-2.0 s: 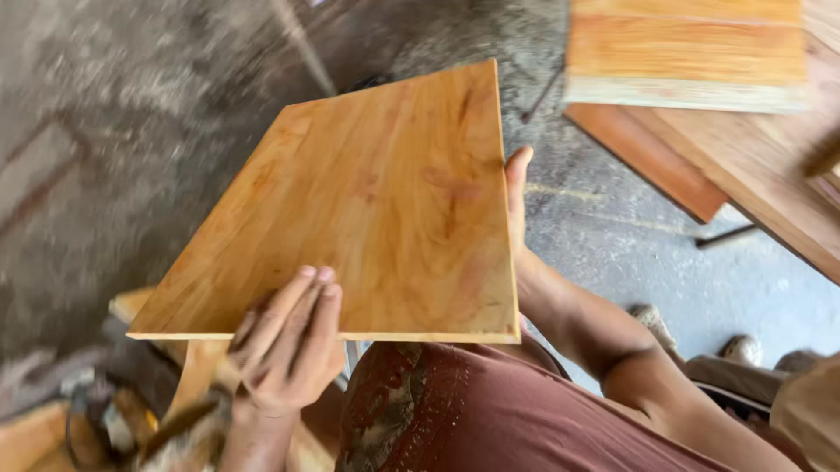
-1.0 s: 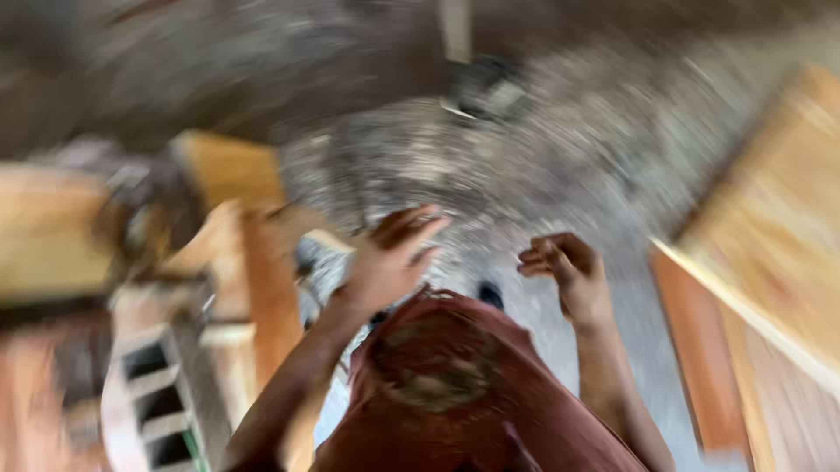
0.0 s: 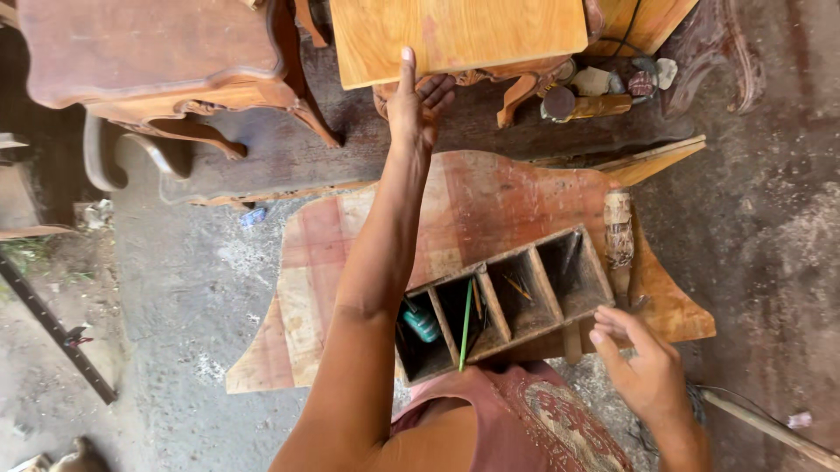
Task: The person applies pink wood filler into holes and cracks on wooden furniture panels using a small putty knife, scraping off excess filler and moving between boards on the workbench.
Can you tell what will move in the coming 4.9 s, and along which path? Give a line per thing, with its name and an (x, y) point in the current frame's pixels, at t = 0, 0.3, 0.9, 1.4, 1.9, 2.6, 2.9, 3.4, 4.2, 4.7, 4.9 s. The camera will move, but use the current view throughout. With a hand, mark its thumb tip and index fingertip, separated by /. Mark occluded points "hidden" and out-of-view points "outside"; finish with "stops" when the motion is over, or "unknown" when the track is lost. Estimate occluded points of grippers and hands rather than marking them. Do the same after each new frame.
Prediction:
varnished golden wood panel with a pink stripe: (455, 26) (462, 28) (460, 20) (541, 13) outside (564, 7) (608, 63) (762, 438) outside outside outside
left hand: (409, 54)/(425, 66) (429, 73)/(438, 74) (382, 110)/(380, 85) (362, 135)/(360, 116) (454, 232)/(423, 247) (433, 221)/(402, 245) (447, 225)/(439, 221) (646, 357)/(655, 340) outside outside/(670, 460) outside
right hand: (598, 336)/(607, 309) (612, 309)/(633, 280) (555, 23)/(588, 27) outside (656, 48)/(618, 35) (646, 53)/(614, 47) (729, 119)/(718, 117) outside outside outside outside

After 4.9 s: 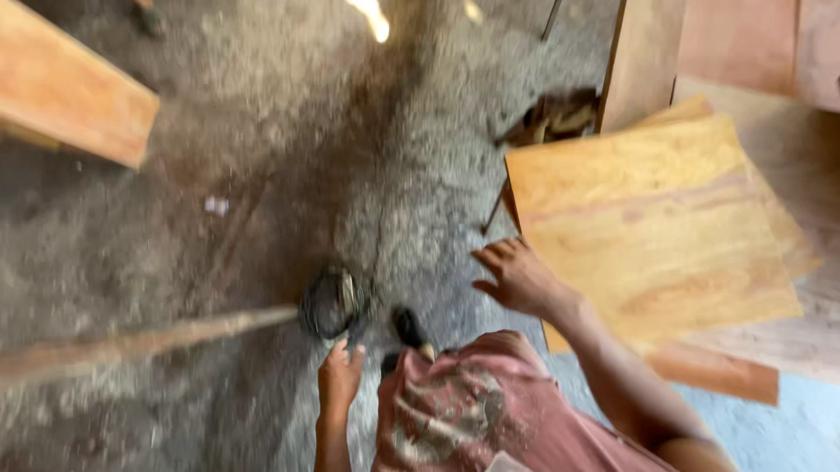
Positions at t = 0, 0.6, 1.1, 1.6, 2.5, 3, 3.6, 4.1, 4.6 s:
left hand: (361, 350)/(344, 342) (375, 146)/(372, 127) (383, 21)/(379, 12) outside outside outside outside outside outside
right hand: (473, 284)/(471, 250) (448, 123)/(456, 101) outside outside outside outside outside outside outside

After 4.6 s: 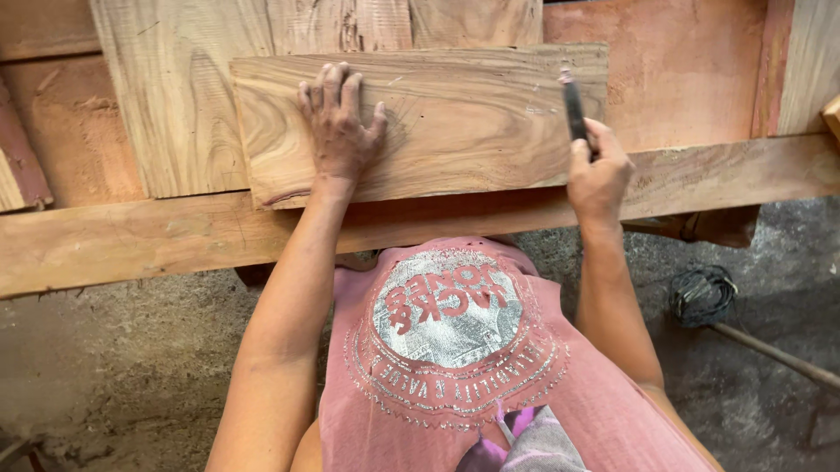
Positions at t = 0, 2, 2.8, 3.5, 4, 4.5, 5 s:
thick unfinished wood plank with a cracked end: (420, 125) (449, 113) (462, 115) stops
narrow metal putty knife: (576, 118) hidden (628, 127) (648, 121) (630, 106) (614, 106) (623, 93)
left hand: (385, 99)/(360, 65) (486, 61)/(443, 23) (491, 66)/(455, 28) (480, 73)/(443, 34) stops

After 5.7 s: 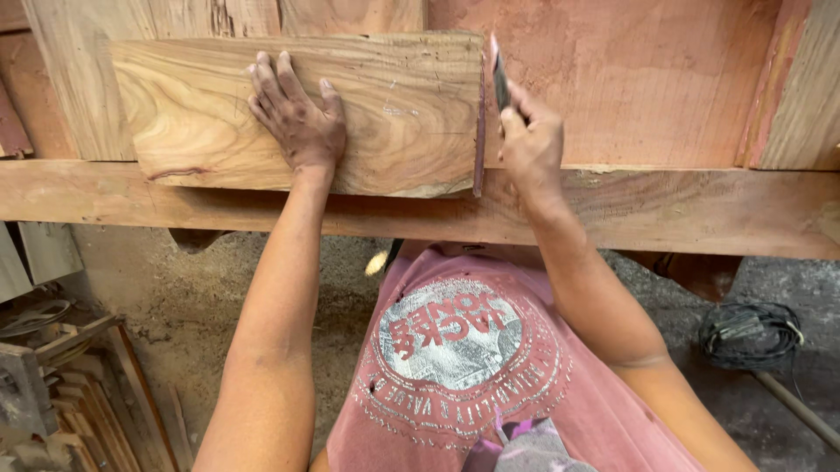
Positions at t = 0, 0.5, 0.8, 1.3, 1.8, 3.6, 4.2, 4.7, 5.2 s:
thick unfinished wood plank with a cracked end: (304, 114) (304, 114) (304, 114) (304, 114) (304, 114) (304, 114) (323, 146) (348, 171) (339, 151)
narrow metal putty knife: (501, 87) (488, 151) (496, 161) (489, 175) (512, 134) outside (413, 90) (425, 149) (579, 237)
left hand: (325, 74)/(276, 36) (325, 73)/(276, 37) (330, 77)/(281, 40) (332, 72)/(279, 35) (332, 68)/(282, 31) (337, 58)/(277, 19) (402, 225)/(331, 164) (339, 210)/(343, 186) (355, 221)/(359, 184)
right hand: (503, 113)/(498, 81) (490, 168)/(489, 137) (494, 178)/(498, 146) (491, 194)/(490, 164) (513, 159)/(509, 129) outside (411, 77)/(413, 72) (431, 147)/(435, 142) (588, 245)/(578, 244)

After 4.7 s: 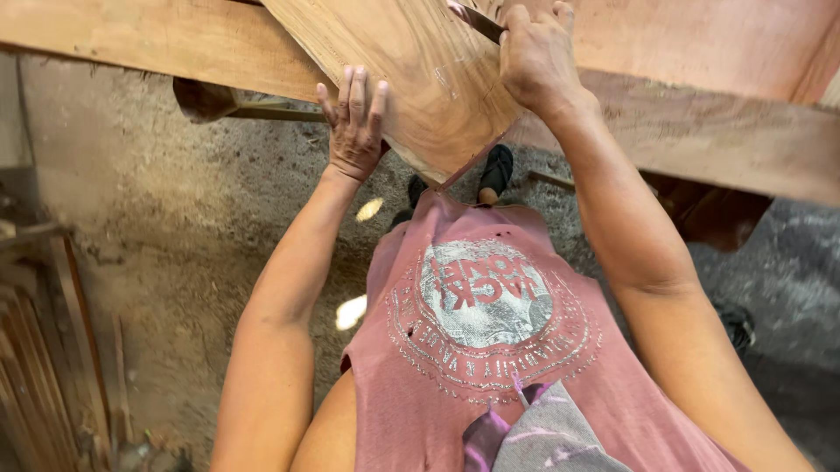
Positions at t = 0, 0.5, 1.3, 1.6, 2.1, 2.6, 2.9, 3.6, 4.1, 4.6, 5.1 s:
thick unfinished wood plank with a cracked end: (394, 52) (397, 14) outside outside outside outside outside outside outside outside outside
narrow metal putty knife: (491, 29) (635, 141) (644, 117) (610, 106) (604, 69) (583, 49) (568, 83) (605, 81) (596, 81) (567, 67) (558, 101)
left hand: (377, 92)/(395, 54) (402, 93)/(423, 42) outside outside outside outside outside outside outside outside outside
right hand: (499, 26)/(503, 23) (644, 150)/(631, 151) (645, 128)/(651, 113) (616, 123)/(620, 106) (595, 84)/(612, 57) (559, 75)/(591, 50) (571, 86)/(579, 56) (590, 102)/(612, 66) (575, 97)/(608, 69) (545, 83)/(572, 55) (567, 92)/(568, 67)

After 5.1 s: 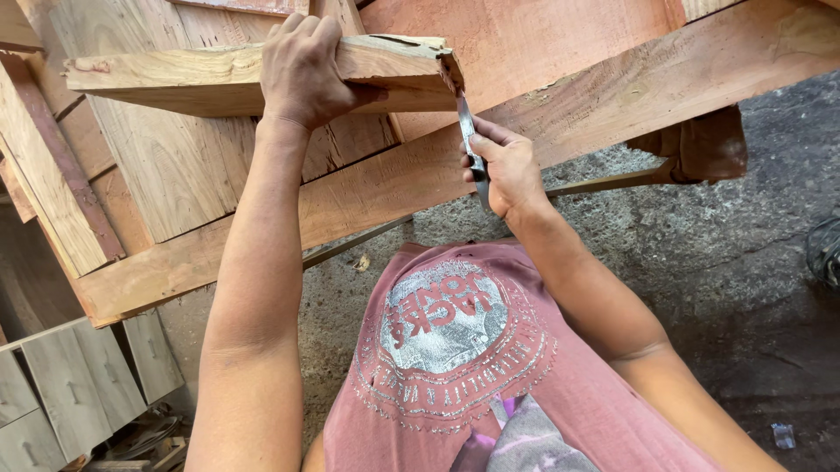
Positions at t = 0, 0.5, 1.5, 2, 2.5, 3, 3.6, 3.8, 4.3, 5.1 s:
thick unfinished wood plank with a cracked end: (266, 77) (264, 78) (271, 98) (264, 95) (253, 91) (268, 84) (262, 90) (269, 84) stops
narrow metal putty knife: (472, 147) (491, 127) (507, 129) outside outside outside outside (500, 67) (479, 86) (485, 105)
left hand: (385, 91)/(336, 53) (384, 85)/(335, 51) (347, 45)/(337, 38) (308, 57)/(311, 56) (327, 65)/(314, 56) (345, 59)/(315, 54) (345, 73)/(306, 64) (359, 76)/(297, 70) (345, 72)/(290, 68) (346, 70)/(291, 67)
right hand: (472, 138)/(464, 120) (490, 140)/(485, 110) (509, 129)/(501, 104) outside outside outside outside (510, 77)/(497, 54) (477, 106)/(475, 73) (480, 97)/(469, 80)

